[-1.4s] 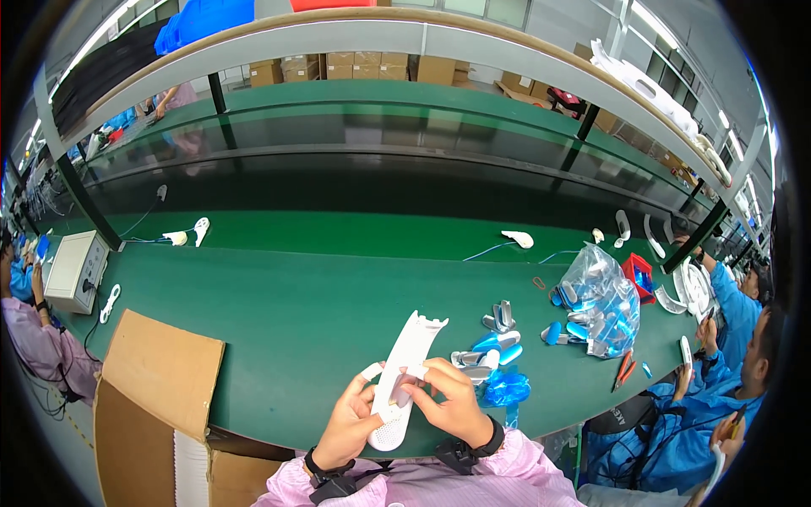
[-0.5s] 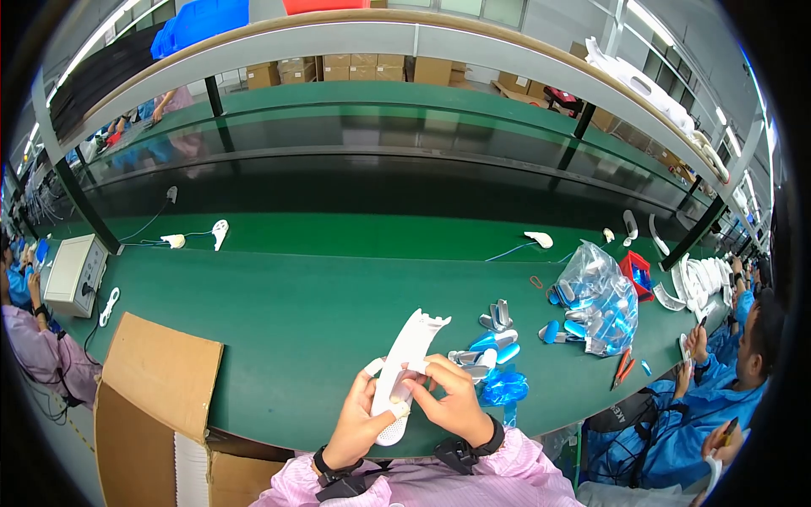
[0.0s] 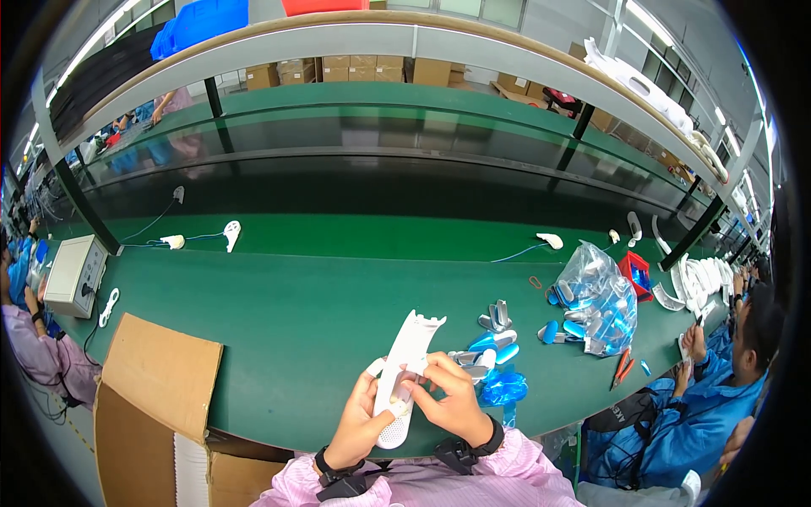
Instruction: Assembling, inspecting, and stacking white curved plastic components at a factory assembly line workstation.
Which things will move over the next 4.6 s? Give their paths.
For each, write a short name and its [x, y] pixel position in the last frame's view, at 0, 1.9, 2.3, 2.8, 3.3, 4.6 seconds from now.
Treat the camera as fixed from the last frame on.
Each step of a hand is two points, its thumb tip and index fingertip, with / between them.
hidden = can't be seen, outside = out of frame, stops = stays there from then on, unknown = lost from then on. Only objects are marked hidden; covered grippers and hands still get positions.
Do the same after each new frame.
white curved plastic housing: [404, 373] [395, 232] stops
gray oval insert: [403, 387] [413, 209] [413, 209] hidden hidden hidden
left hand: [401, 409]/[387, 361] [337, 392]/[326, 395] [297, 423]/[285, 422] [233, 449]/[207, 433] [222, 467]/[175, 447] outside/[199, 463]
right hand: [405, 385]/[413, 375] [390, 331]/[392, 310] [309, 430]/[299, 423] [251, 455]/[243, 452] [216, 465]/[209, 460] [260, 505]/[253, 501]

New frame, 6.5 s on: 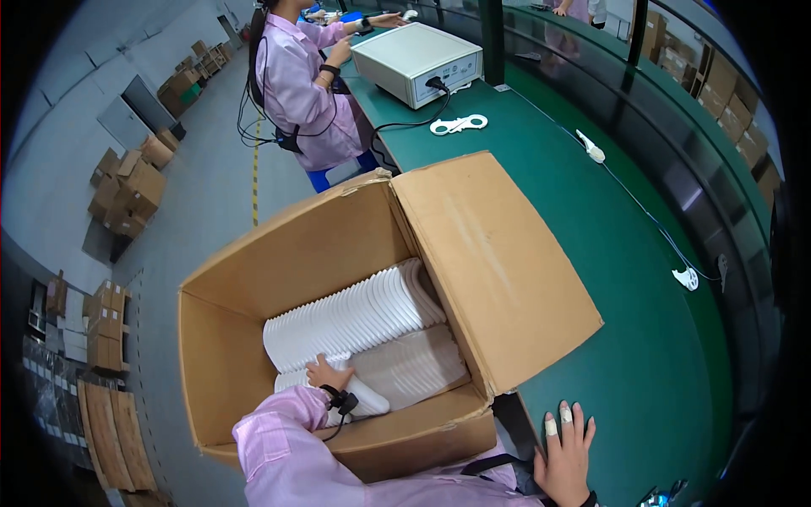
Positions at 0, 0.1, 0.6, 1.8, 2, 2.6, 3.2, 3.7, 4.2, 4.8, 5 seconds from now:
stack of white curved housings: [355, 390] [348, 363] [509, 369] [630, 465] [628, 464] [628, 466] [624, 469] [623, 473] [620, 473] [625, 467] [640, 465]
stack of white curved housings: [294, 382] [294, 382] [294, 382] [294, 382] [322, 402] [328, 401] [326, 398] [299, 298] [608, 423] stops
left hand: [353, 373]/[320, 357] [338, 345]/[306, 325] [523, 427]/[537, 297] [318, 353]/[303, 347] [332, 388]/[300, 373] [327, 384]/[288, 371] [320, 381]/[284, 369] [267, 295]/[238, 244] [634, 407]/[649, 341] [612, 343]/[613, 298] [371, 277]/[361, 260]
right hand: [543, 451]/[552, 416] [535, 453]/[552, 417] [554, 474]/[592, 428] [629, 476]/[668, 455] [630, 473]/[672, 450] [628, 470]/[668, 446] [633, 471]/[668, 450] [636, 479]/[667, 452] [613, 496]/[647, 478] [628, 479]/[655, 465] [645, 484]/[672, 465]

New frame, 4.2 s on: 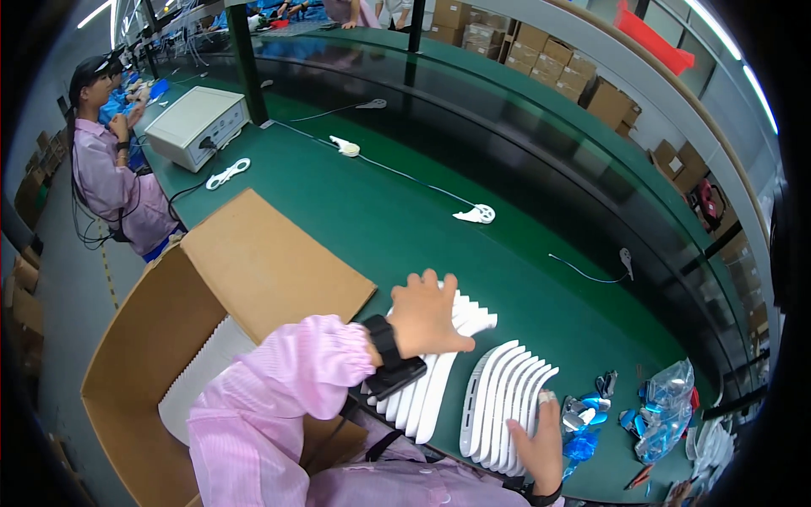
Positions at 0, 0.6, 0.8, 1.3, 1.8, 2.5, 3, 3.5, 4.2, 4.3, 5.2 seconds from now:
stack of white curved housings: [504, 403] [509, 396] [519, 388] [506, 394] [506, 394] [506, 394] [502, 401] [503, 397] [514, 391] stops
stack of white curved housings: [424, 368] [450, 367] [450, 367] [450, 367] [450, 367] [450, 367] [450, 367] [452, 361] stops
small stack of white curved housings: hidden hidden hidden [223, 472] hidden hidden [212, 338] [384, 321] [426, 334] stops
white round part with blue wire: [478, 214] [478, 214] [478, 214] [478, 214] [494, 214] [531, 242] [537, 258] stops
gray oval insert: hidden hidden hidden hidden hidden hidden hidden hidden [571, 411] [575, 410] [569, 431]
white curved plastic housing: hidden hidden hidden hidden hidden hidden [555, 417] [569, 418] [590, 402] stops
left hand: [462, 344]/[445, 283] [376, 300]/[362, 264] [189, 324]/[180, 314] [200, 458]/[189, 453] [218, 368]/[209, 349] [155, 343]/[146, 305] [199, 308]/[198, 251] [418, 282]/[402, 255] [541, 434]/[550, 415] [549, 442]/[558, 422] [560, 449]/[567, 427]
right hand: [516, 425]/[545, 394] [525, 404]/[550, 379] [548, 400]/[569, 370] [500, 233]/[500, 213] [471, 243]/[478, 219] [510, 273]/[522, 252] [504, 456]/[527, 417] [491, 458]/[519, 424] [567, 418]/[572, 413] [572, 416]/[577, 412] [565, 439]/[564, 435]

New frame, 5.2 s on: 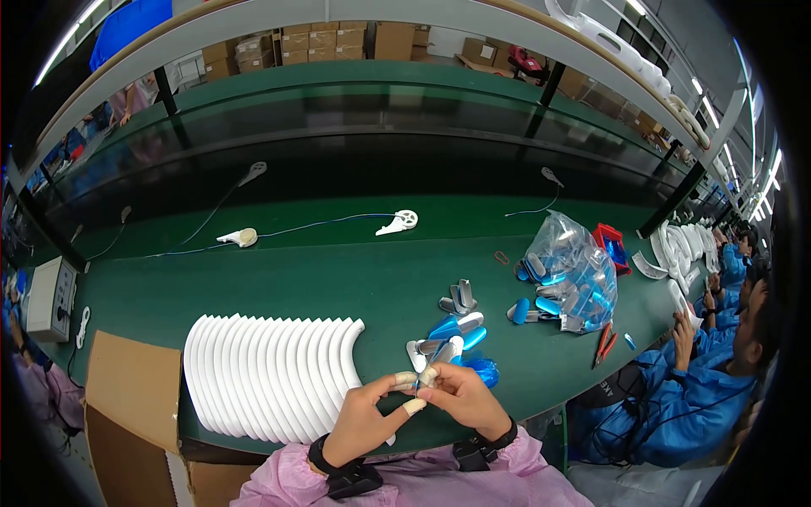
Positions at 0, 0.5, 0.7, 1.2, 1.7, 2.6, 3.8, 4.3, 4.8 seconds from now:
gray oval insert: [419, 382] [405, 374] [411, 379] [418, 381] [423, 374] stops
left hand: [419, 405]/[414, 378] [396, 386]/[402, 374] [402, 394]/[406, 379] [402, 388]/[398, 375] [412, 395]/[408, 383] [407, 390]/[403, 377] [405, 394]/[404, 383] stops
right hand: [418, 392]/[417, 388] [486, 365]/[495, 362] [477, 383]/[481, 373] [424, 382]/[420, 372] [435, 358]/[418, 353] [442, 357]/[427, 352] stops

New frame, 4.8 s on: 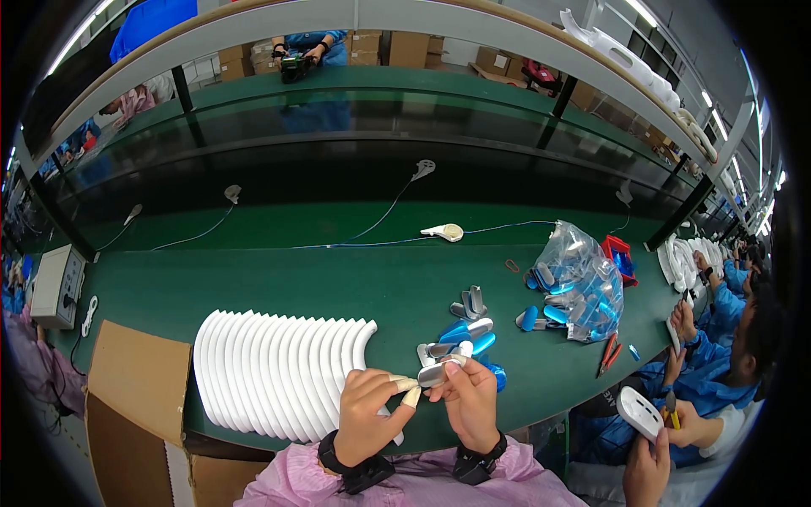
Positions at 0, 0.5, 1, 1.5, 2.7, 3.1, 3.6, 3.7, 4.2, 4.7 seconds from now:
gray oval insert: [432, 375] [440, 368] [439, 364] [417, 376] [387, 420] [390, 390] [382, 392] [385, 395] [375, 376] [375, 381]
white curved plastic housing: [360, 359] [360, 359] [369, 374] [376, 361] [385, 370] [382, 376] [381, 379] [382, 379] [374, 365] [374, 370]
left hand: [412, 395]/[410, 387] [385, 397]/[355, 356] [413, 412]/[391, 365] [392, 404]/[389, 386] [382, 426]/[369, 357] [381, 431]/[369, 357] [389, 415]/[367, 355] [391, 414]/[370, 354] [386, 398]/[364, 342] [381, 402]/[365, 346]
right hand: [451, 365]/[438, 357] [457, 359]/[444, 349] [450, 362]/[444, 335] [426, 376]/[421, 347] [422, 397]/[410, 382] [402, 391]/[390, 370] [400, 380]/[420, 347] [401, 372]/[417, 345] [401, 387]/[403, 365] [423, 361]/[411, 346]

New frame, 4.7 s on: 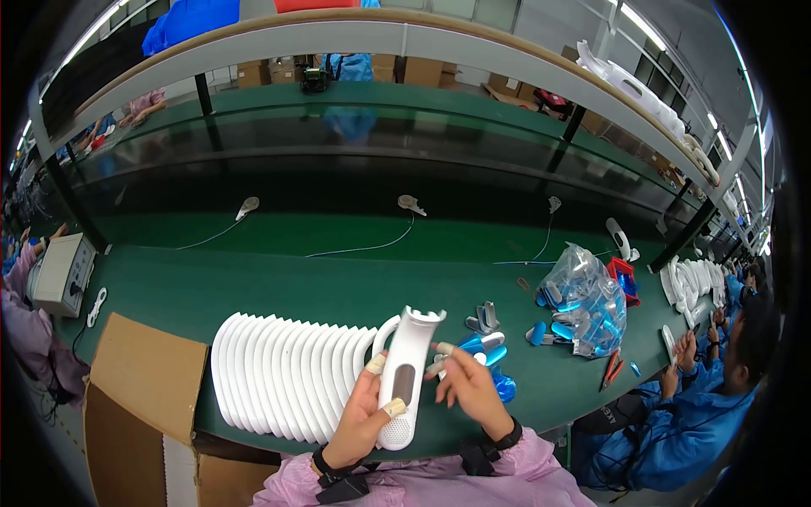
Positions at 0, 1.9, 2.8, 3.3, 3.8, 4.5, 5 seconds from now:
gray oval insert: [403, 384] [534, 233] [534, 233] [534, 233] [534, 233] [534, 233] hidden
white curved plastic housing: [404, 373] [558, 231] stops
gray oval insert: hidden [426, 404] [418, 401] [426, 404] [426, 401] [451, 372] [439, 374]
white curved plastic housing: [379, 341] [379, 341] [379, 341] [379, 341] [379, 341] [379, 341] [401, 350]
left hand: [401, 407]/[386, 354] [425, 419]/[426, 386] [414, 404]/[426, 392] [409, 414]/[423, 400] [421, 407]/[422, 396] [399, 405]/[396, 382] [399, 398]/[382, 355]
right hand: [441, 369]/[428, 355] [424, 415]/[436, 406] [485, 405]/[491, 395] [428, 412]/[436, 406] [448, 391]/[444, 379] [463, 358]/[451, 360] [454, 361]/[446, 357]

